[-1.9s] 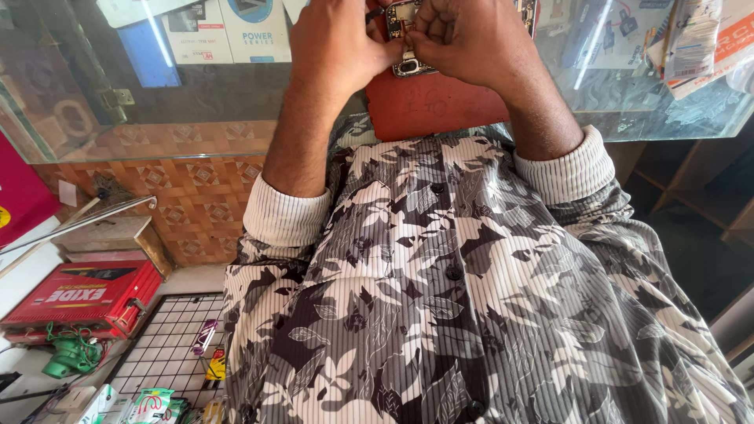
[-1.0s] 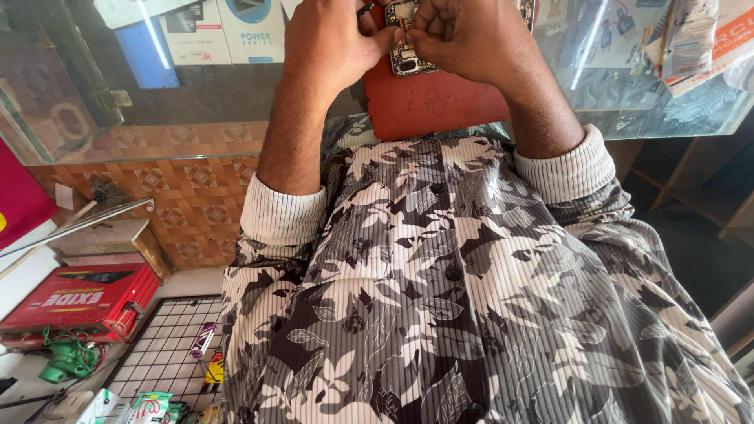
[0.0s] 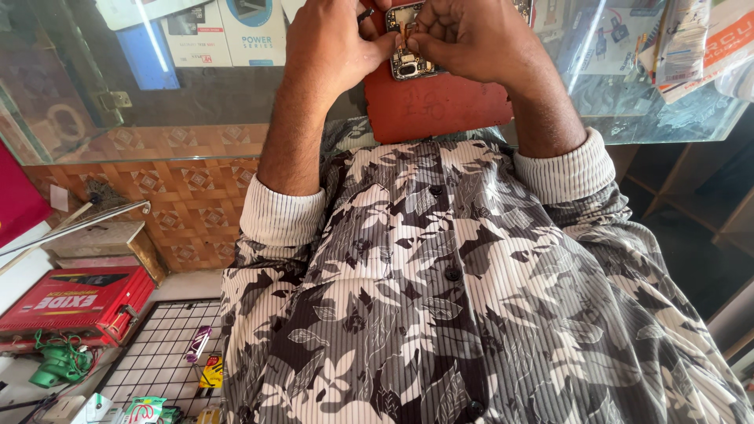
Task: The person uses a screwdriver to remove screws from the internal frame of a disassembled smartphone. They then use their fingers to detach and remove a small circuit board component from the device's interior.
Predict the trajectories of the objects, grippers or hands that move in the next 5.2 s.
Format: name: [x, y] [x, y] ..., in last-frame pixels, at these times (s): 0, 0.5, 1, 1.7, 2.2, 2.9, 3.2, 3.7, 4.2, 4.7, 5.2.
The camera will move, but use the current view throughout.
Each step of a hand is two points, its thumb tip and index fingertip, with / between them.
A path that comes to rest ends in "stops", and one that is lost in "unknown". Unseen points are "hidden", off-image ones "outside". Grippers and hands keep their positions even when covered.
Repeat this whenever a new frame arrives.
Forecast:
black plastic speaker module: hidden [359, 18] [361, 19] [362, 22] [368, 22] [363, 11] [363, 10] [354, 23] [345, 36] [335, 49] hidden
left hand: [394, 37]/[378, 10] [394, 40]/[377, 7] [394, 40]/[378, 4] [393, 44]/[377, 7] [394, 46]/[380, 4] [394, 43]/[375, 5] [393, 30]/[377, 7] [402, 37]/outside [412, 74]/outside [372, 43]/[360, 36] [372, 43]/[354, 52]
right hand: [413, 40]/[429, 41] [412, 39]/[424, 39] [412, 36]/[421, 33] [412, 43]/[420, 35] [411, 42]/[422, 40] [414, 43]/[423, 40] [412, 40]/[423, 38] [406, 43]/[414, 30] [400, 30]/[404, 20] [394, 33]/[404, 24] [392, 34]/[399, 31]

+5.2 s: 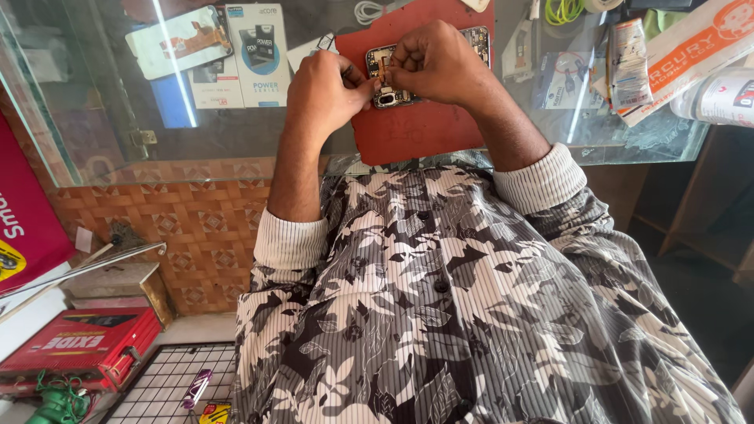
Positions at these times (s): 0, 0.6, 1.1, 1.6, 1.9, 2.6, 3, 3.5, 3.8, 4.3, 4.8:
small circuit board: hidden hidden hidden hidden [335, 86] [384, 90] [381, 90] [379, 94] [376, 95] [364, 91] [375, 92]
black plastic speaker module: hidden hidden hidden [326, 82] [346, 64] hidden hidden hidden [361, 66] [356, 69] [296, 115]
left hand: [376, 83]/[361, 91] [378, 84]/[363, 96] [379, 87]/[361, 93] [362, 66]/[342, 66] [349, 79]/[348, 50] [371, 70]/[366, 64] [359, 72]/[362, 68] [358, 67]/[363, 68] [358, 77]/[359, 74] [363, 100]/[354, 75] [377, 116]/[370, 74]
right hand: [393, 75]/[399, 73] [392, 77]/[399, 74] [391, 78]/[400, 75] [406, 76]/[417, 76] [430, 76]/[435, 76] [396, 105]/[398, 79] [400, 113]/[403, 91] [406, 120]/[403, 94] [401, 115]/[399, 92] [425, 85]/[425, 73] [425, 84]/[427, 78]

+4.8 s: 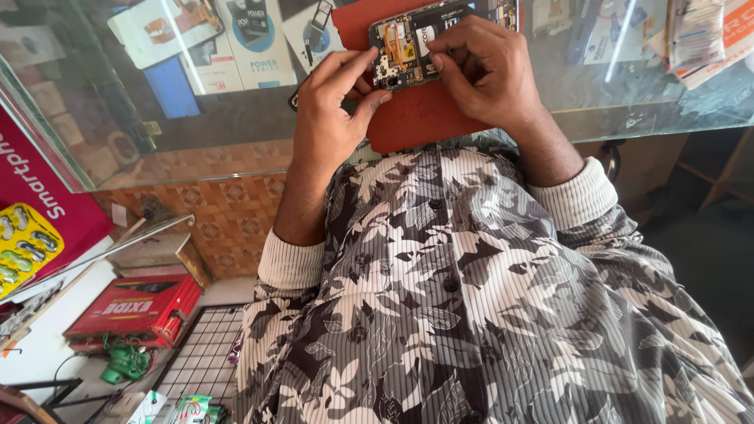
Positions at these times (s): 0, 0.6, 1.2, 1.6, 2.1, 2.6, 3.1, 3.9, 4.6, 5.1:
small circuit board: [383, 68] [386, 68] [390, 73] [389, 77] [394, 82] [393, 81] [391, 77] [391, 73] [392, 68] [389, 64]
left hand: [387, 95]/[375, 49] [402, 108]/[374, 32] [399, 107]/[384, 41] [392, 102]/[381, 50] [387, 83]/[378, 55] [383, 78]/[374, 51] [390, 81]/[375, 48] [386, 84]/[375, 44] [368, 37]/[353, 38] [381, 71]/[370, 24]
right hand: [440, 55]/[441, 48] [442, 58]/[445, 57] [416, 95]/[422, 74] [413, 101]/[419, 83] [411, 103]/[422, 87] [403, 103]/[420, 91] [403, 100]/[426, 93] [405, 95]/[425, 89] [410, 90]/[426, 86] [423, 87]/[427, 78]

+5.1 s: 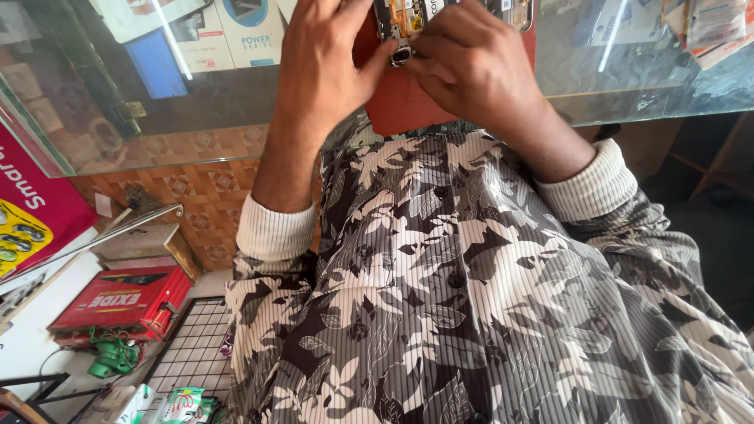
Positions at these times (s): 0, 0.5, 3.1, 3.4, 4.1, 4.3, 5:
left hand: [384, 46]/outside [400, 64]/outside [247, 2]/outside [273, 18]/outside outside outside [364, 35]/[344, 21]
right hand: [429, 63]/[433, 54] [437, 86]/[430, 58] unknown

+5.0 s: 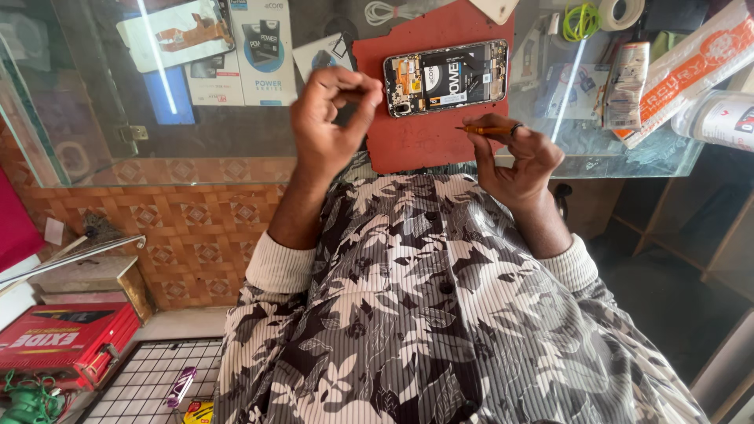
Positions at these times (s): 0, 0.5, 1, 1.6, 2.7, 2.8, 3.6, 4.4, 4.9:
orange-handled screwdriver: [489, 130] [485, 114] [483, 117] [492, 92] [475, 81] [468, 77] [431, 108] [414, 123] [405, 124]
left hand: [374, 90]/[359, 78] [406, 135]/[411, 132] [418, 134]/[425, 128] [422, 105]/[420, 105] [414, 114]/[413, 114] [409, 112]/[407, 109] [394, 120]/[364, 101] [393, 118]/[366, 98] [386, 114]/[362, 97]
right hand: [478, 132]/[517, 127] [472, 122]/[515, 107] [471, 125]/[514, 109] [479, 102]/[523, 78] [461, 91]/[498, 67] [458, 87]/[496, 62] [417, 117]/[459, 109] [405, 127]/[429, 124] [405, 123]/[416, 129]

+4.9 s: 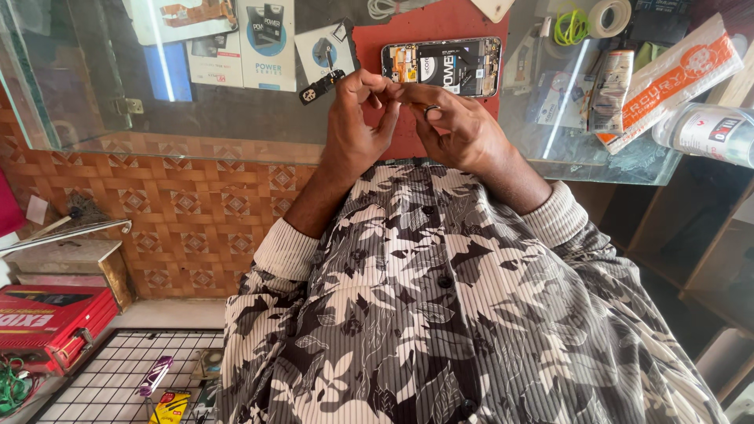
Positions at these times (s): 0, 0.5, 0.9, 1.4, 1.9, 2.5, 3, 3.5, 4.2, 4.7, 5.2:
orange-handled screwdriver: [419, 107] [402, 67] [399, 61] [394, 65] [393, 64] [397, 60] [451, 35] [414, 115] [426, 123] [420, 133] [421, 131]
left hand: [396, 100]/[375, 80] [374, 86]/[371, 48] [379, 85]/[372, 49] [404, 98]/[364, 51] [403, 96]/[361, 48] [401, 93]/[367, 44] [382, 96]/[365, 45] [391, 94]/[380, 31] [397, 89]/[375, 19] [392, 89]/[402, 31] [392, 71]/[412, 19]
right hand: [418, 108]/[433, 110] [412, 66]/[426, 54] [402, 68]/[420, 56] [396, 70]/[406, 48] [395, 70]/[405, 49] [395, 61]/[415, 42] [431, 50]/[477, 22] [422, 124]/[418, 90] [432, 126]/[426, 113] [429, 134]/[420, 122] [429, 136]/[421, 123]

